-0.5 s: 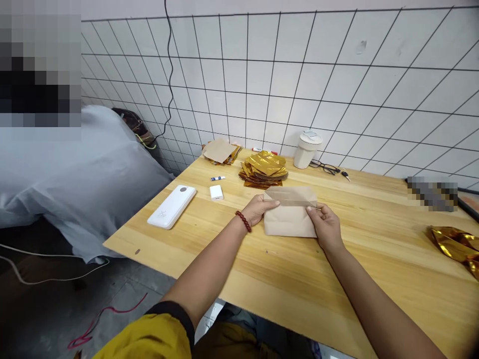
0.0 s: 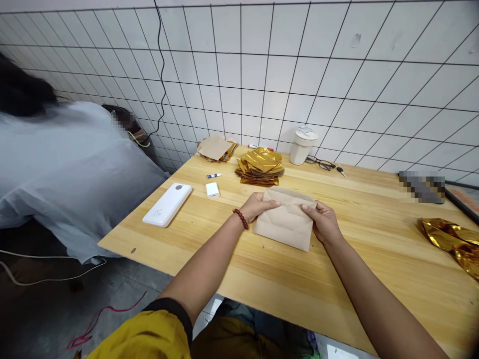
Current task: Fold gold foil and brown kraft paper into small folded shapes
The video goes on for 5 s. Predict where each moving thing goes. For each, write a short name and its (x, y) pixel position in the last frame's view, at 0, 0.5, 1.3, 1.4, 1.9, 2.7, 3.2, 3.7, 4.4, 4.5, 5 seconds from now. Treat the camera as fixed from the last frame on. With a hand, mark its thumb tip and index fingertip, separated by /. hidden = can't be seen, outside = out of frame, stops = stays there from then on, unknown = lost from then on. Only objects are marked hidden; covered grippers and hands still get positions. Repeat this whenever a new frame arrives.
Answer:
kraft-backed gold foil sheet: (286, 217) (282, 201) (307, 184) (306, 185) (294, 186) (296, 193) (300, 189) (304, 194) (297, 202) (294, 207) (292, 212)
left hand: (281, 205)/(281, 203) (269, 188)/(263, 181) (294, 198)/(290, 192) (297, 196)/(292, 190) (278, 182)/(274, 186) (274, 177)/(279, 179) (284, 187)/(278, 194) stops
right hand: (303, 206)/(303, 203) (298, 209)/(305, 208) (308, 200)/(313, 194) (307, 201)/(311, 196) (320, 198)/(320, 199) (313, 198)/(312, 202) (322, 196)/(320, 210) (326, 195)/(322, 205) (319, 195)/(317, 204) (317, 197)/(317, 207) (315, 197)/(310, 204)

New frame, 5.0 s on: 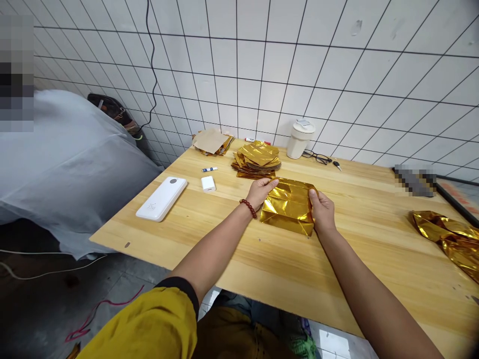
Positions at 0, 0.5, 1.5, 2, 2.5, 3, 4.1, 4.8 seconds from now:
kraft-backed gold foil sheet: (288, 205) (288, 203) (286, 205) (295, 197) (296, 195) (303, 188) (294, 188) (296, 186)
left hand: (281, 181)/(275, 189) (276, 175)/(272, 185) (278, 178)/(277, 184) (284, 186)/(281, 187) (284, 186)/(279, 186) (276, 177)/(273, 183) (284, 188)/(287, 186) (286, 188)/(288, 187)
right hand: (310, 191)/(306, 197) (315, 189)/(309, 200) (310, 191)/(307, 195) (320, 187)/(316, 192) (316, 189)/(313, 189) (327, 188)/(326, 192) (306, 193)/(306, 188) (304, 194)/(304, 191)

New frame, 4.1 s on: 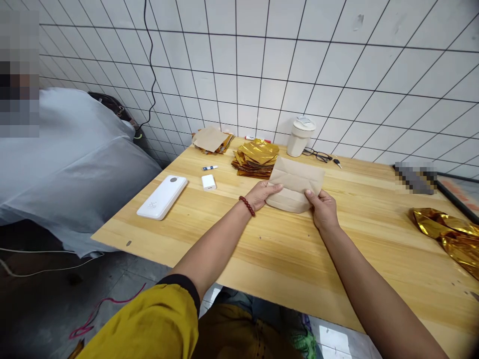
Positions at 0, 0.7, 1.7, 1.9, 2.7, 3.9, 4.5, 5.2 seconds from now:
kraft-backed gold foil sheet: (295, 185) (297, 184) (300, 182) (299, 181) (295, 194) (294, 196) (291, 199) (284, 187)
left hand: (285, 186)/(288, 184) (286, 186)/(288, 185) (286, 189)/(286, 186) (287, 190)/(286, 187) (287, 189)/(287, 183) (283, 180)/(285, 187) (277, 176)/(280, 180) (266, 169)/(266, 173)
right hand: (306, 191)/(306, 186) (305, 192)/(305, 189) (311, 188)/(312, 186) (306, 192)/(308, 187) (311, 188)/(309, 190) (316, 186)/(312, 190) (314, 187)/(311, 190) (301, 192)/(300, 194)

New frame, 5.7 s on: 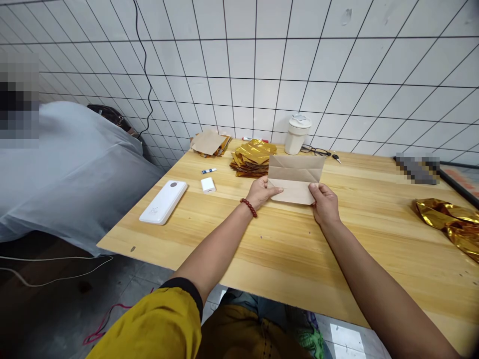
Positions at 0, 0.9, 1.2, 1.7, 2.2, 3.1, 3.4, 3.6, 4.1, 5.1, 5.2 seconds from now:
kraft-backed gold foil sheet: (294, 179) (295, 179) (294, 174) (287, 173) (292, 176) (294, 187) (293, 190) (293, 194) (294, 190) (290, 202) (288, 199)
left hand: (287, 190)/(280, 181) (283, 183)/(278, 182) (279, 179)/(269, 178) (274, 174)/(263, 175) (277, 178)/(274, 174) (285, 188)/(283, 182) (288, 197)/(287, 187) (288, 197)/(287, 188) (287, 190)/(284, 188) (274, 176)/(272, 185) (271, 174)/(271, 181)
right hand: (311, 184)/(309, 186) (309, 185)/(307, 184) (311, 184)/(311, 186) (308, 188)/(318, 175) (302, 191)/(304, 181) (304, 191)/(305, 185) (297, 197)/(298, 188) (296, 198)/(298, 189) (302, 191)/(302, 188) (313, 184)/(308, 190) (317, 183)/(310, 190)

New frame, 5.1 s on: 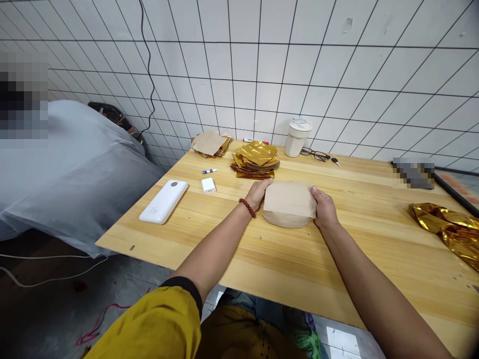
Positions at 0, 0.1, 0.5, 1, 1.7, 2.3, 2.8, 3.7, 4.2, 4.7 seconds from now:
kraft-backed gold foil sheet: (290, 203) (288, 201) (292, 183) (294, 194) (284, 184) (284, 183) (283, 184) (283, 182) (289, 184) (292, 184)
left hand: (274, 178)/(272, 186) (271, 175)/(271, 183) (268, 171)/(277, 178) unknown
right hand: (312, 186)/(307, 192) (316, 185)/(310, 192) (311, 188)/(305, 193) (319, 184)/(317, 199) (315, 188)/(311, 179) (307, 197)/(306, 186) (303, 193)/(305, 188) (303, 192)/(304, 188) (308, 188)/(311, 190) (307, 190)/(313, 182)

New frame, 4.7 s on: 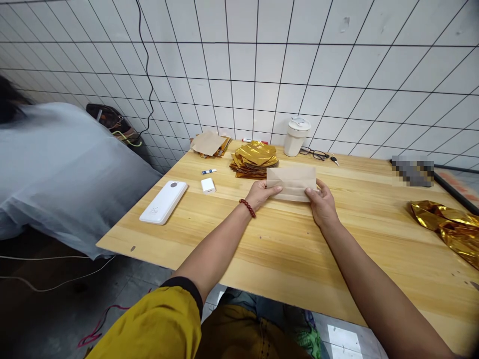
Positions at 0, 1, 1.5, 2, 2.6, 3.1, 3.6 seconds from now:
left hand: (284, 189)/(282, 184) (283, 185)/(278, 176) (293, 192)/(288, 183) (272, 177)/(275, 177) (268, 178)/(273, 176) (284, 183)/(287, 184) (277, 181)/(277, 178)
right hand: (306, 189)/(312, 181) (303, 190)/(302, 195) (295, 197)/(295, 197) (293, 201)/(294, 202) (290, 204)/(299, 215) (290, 202)/(293, 213) (287, 205)/(294, 216)

